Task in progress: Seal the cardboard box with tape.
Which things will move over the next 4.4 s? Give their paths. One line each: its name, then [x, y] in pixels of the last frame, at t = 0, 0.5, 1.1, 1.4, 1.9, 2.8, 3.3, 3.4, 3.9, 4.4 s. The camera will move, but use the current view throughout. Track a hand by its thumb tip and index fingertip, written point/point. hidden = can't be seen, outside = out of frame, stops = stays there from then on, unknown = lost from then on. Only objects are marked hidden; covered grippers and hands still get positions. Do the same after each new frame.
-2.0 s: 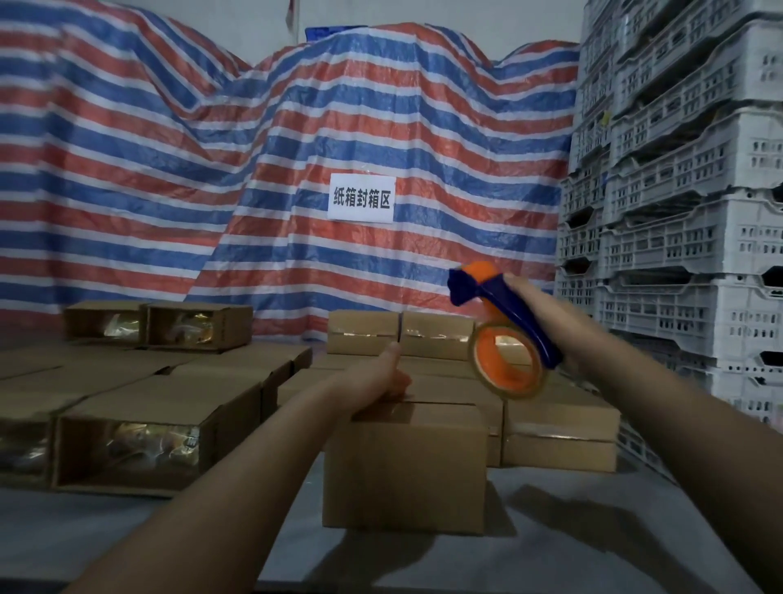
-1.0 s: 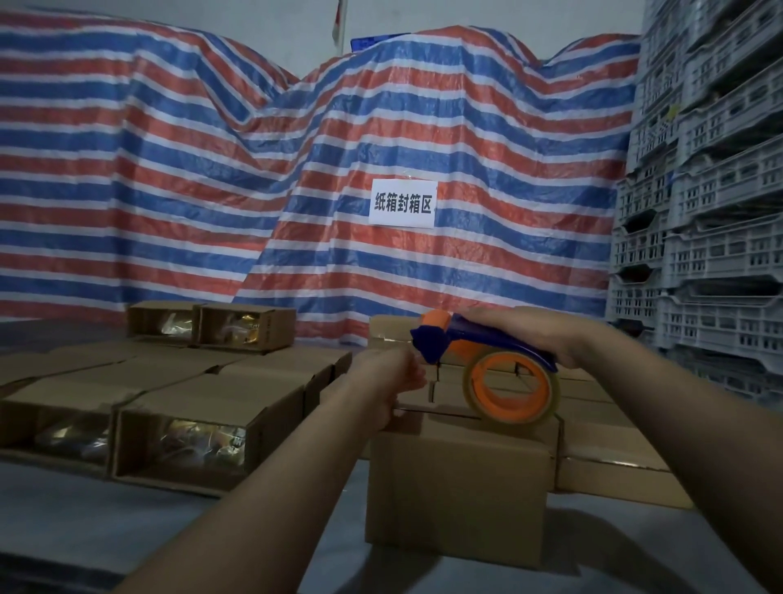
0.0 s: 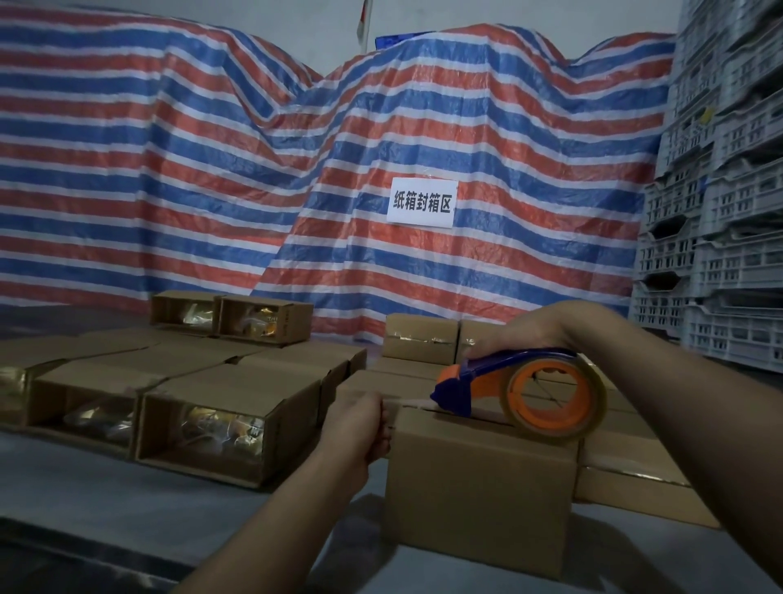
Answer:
orange and blue tape dispenser: [524, 389] [512, 392] [511, 395] [512, 394] [514, 389] [612, 411] [685, 447] [686, 456] [715, 451] [697, 529]
left hand: [378, 403]/[390, 410] [382, 399]/[388, 414] [400, 412]/[409, 443] [389, 418]/[393, 437] [420, 396]/[408, 406] [514, 430]/[490, 420] [517, 448]/[489, 417] [520, 445]/[486, 395] [588, 480]/[573, 419] [592, 482]/[571, 420]
right hand: [460, 351]/[486, 370] [451, 357]/[477, 375] [451, 356]/[465, 372] [452, 355]/[468, 370] [455, 355]/[479, 372] [529, 374]/[569, 397] [595, 396]/[637, 426] [594, 404]/[634, 435] [620, 390]/[653, 429] [607, 476]/[661, 469]

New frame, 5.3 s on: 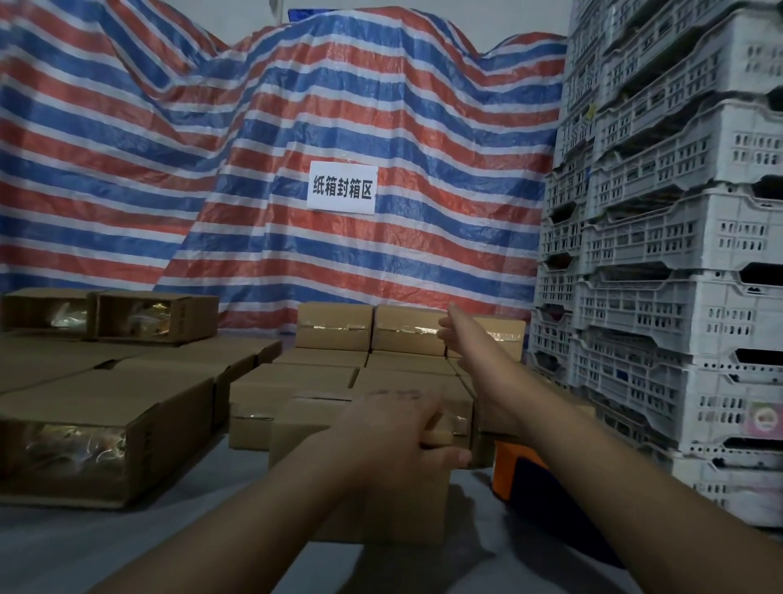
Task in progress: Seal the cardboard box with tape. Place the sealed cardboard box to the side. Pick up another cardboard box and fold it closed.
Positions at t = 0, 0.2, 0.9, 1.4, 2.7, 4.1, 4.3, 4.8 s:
brown cardboard box: [365, 480] [363, 482] [362, 471] [366, 464] [332, 321] [329, 328] stops
left hand: [471, 454]/[450, 393] [463, 464]/[444, 372] [323, 354]/[307, 335] [322, 444]/[297, 407] [302, 284]/[288, 297] [254, 262]/[254, 272] [210, 263]/[202, 287] [114, 277]/[105, 283]
right hand: [449, 297]/[441, 311] [430, 318]/[417, 333] [444, 372]/[442, 371] [384, 477]/[420, 430] [360, 299]/[359, 317] [323, 270]/[327, 283] [269, 278]/[273, 289] [173, 302]/[187, 295]

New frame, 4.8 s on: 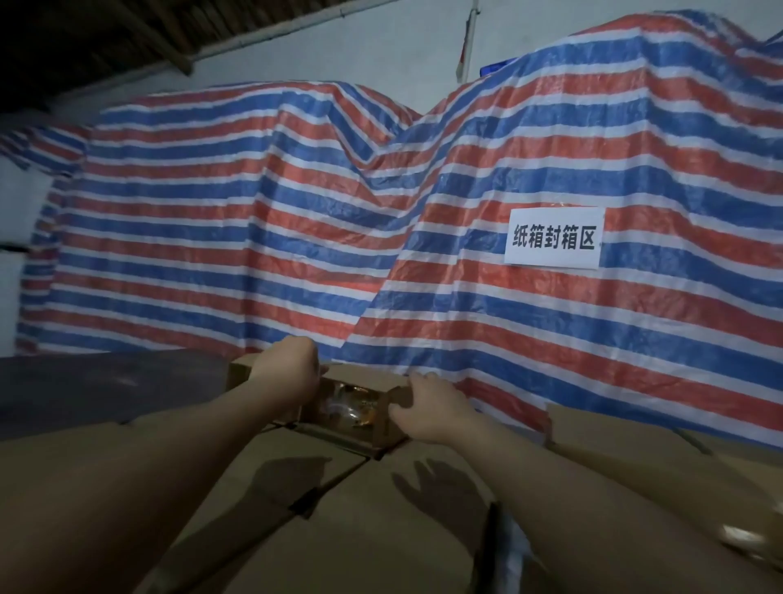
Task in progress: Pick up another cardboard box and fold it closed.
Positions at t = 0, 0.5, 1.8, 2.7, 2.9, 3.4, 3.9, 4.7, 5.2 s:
brown cardboard box: [352, 404] [347, 407] outside outside outside outside outside outside outside
left hand: [327, 365]/[318, 372] [312, 372]/[312, 365] [692, 403]/[661, 432] outside outside outside outside outside outside
right hand: [388, 402]/[401, 390] [373, 399]/[377, 393] outside outside outside outside outside outside unknown

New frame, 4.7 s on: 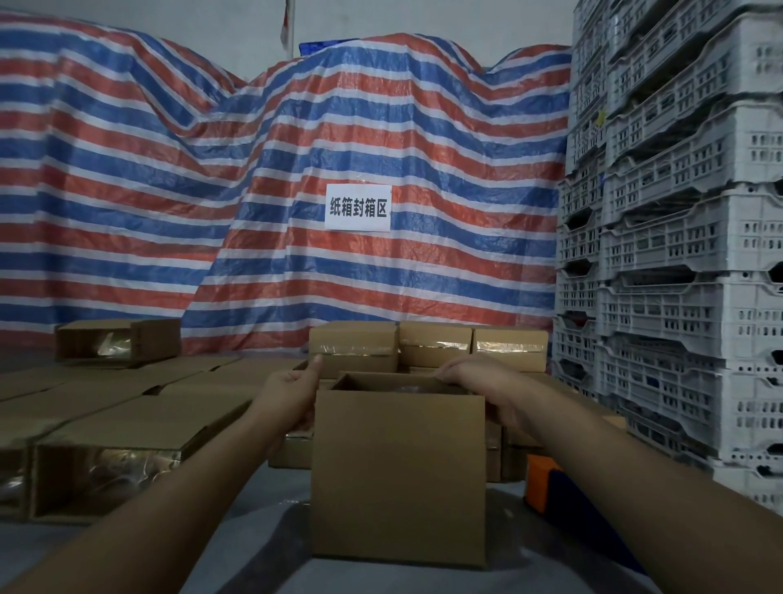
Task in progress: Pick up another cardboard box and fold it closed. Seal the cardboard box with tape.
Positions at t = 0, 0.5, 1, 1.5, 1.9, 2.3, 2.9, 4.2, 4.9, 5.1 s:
orange and blue tape dispenser: [569, 503] [569, 503] [569, 503] [569, 503] [569, 503] [569, 503] [569, 503] [561, 494] [442, 368] [436, 370]
brown cardboard box: [399, 472] [399, 472] [400, 471] [399, 474] [396, 483] [396, 484] [398, 490] [400, 495] [391, 490] [391, 490]
left hand: [323, 353]/[331, 390] [338, 382]/[350, 400] [351, 402]/[358, 425] [353, 380]/[364, 406] [356, 408]/[345, 405] [354, 405]/[343, 362] [357, 378]/[356, 397] [409, 389]/[405, 404] [373, 354]/[376, 377] [331, 334]/[348, 365]
right hand: [433, 376]/[425, 380] [462, 383]/[439, 404] [452, 407]/[442, 428] [448, 408]/[438, 426] [439, 405]/[435, 400] [439, 413]/[436, 394] [436, 412]/[441, 408] [539, 479]/[584, 497] [422, 307]/[419, 335] [407, 311]/[408, 343]

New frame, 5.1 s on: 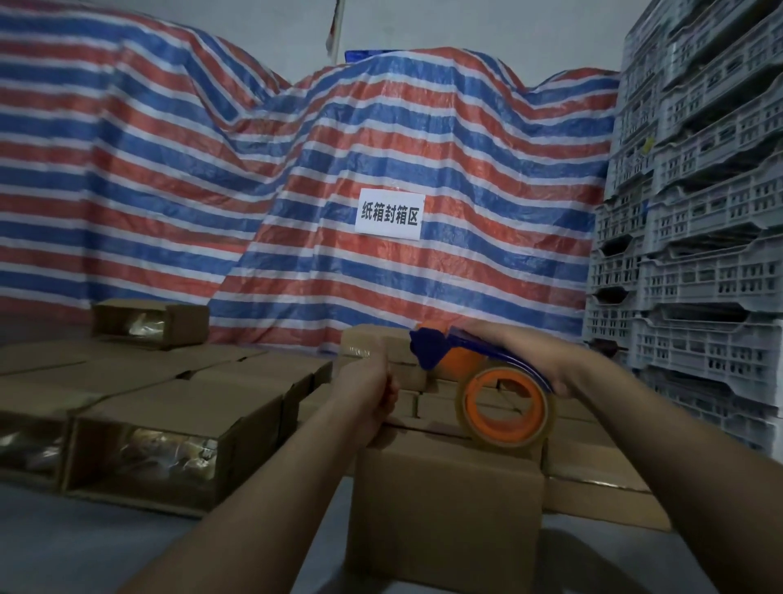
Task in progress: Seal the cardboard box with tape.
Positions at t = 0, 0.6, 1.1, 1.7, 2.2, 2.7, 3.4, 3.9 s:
orange and blue tape dispenser: [486, 386] [486, 385] [501, 391] [515, 398] [495, 402] [488, 406] stops
left hand: [379, 337]/[395, 371] [410, 360]/[414, 366] [408, 370]/[411, 359] [375, 366]/[378, 366] [362, 399]/[359, 382] [363, 426]/[364, 414] [353, 428]/[357, 436] [386, 413]/[388, 435]
right hand: [460, 321]/[457, 354] [461, 323]/[457, 354] [460, 333]/[467, 365] [462, 346]/[472, 375] [434, 356]/[460, 379] [425, 369]/[451, 387] stops

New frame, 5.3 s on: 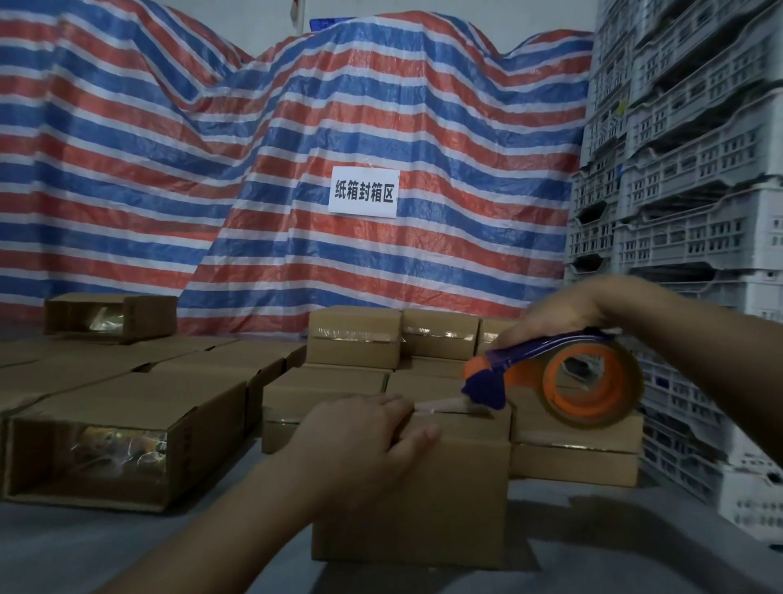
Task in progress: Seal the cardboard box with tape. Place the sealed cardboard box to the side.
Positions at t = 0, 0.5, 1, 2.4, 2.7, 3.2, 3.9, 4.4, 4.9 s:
orange and blue tape dispenser: [558, 377] [588, 429] [651, 425] [645, 509] [645, 509] [645, 509] [645, 509] hidden hidden
brown cardboard box: [414, 490] [411, 491] [410, 489] [412, 492] [410, 492] [404, 483] [460, 322] [470, 336] [449, 341]
left hand: [440, 427]/[429, 395] [489, 426]/[481, 401] [524, 454]/[499, 406] [524, 451]/[507, 407] [525, 459]/[493, 410] [430, 349]/[423, 319] [414, 272]/[397, 283] [451, 303]/[431, 300] [429, 333]/[420, 306]
right hand: [487, 342]/[523, 366] [521, 375]/[549, 409] [564, 373]/[602, 408] [469, 323]/[454, 329] [482, 334]/[454, 343] [507, 374]/[484, 385] [509, 285]/[504, 287] [488, 301]/[490, 328] [474, 320]/[470, 334]

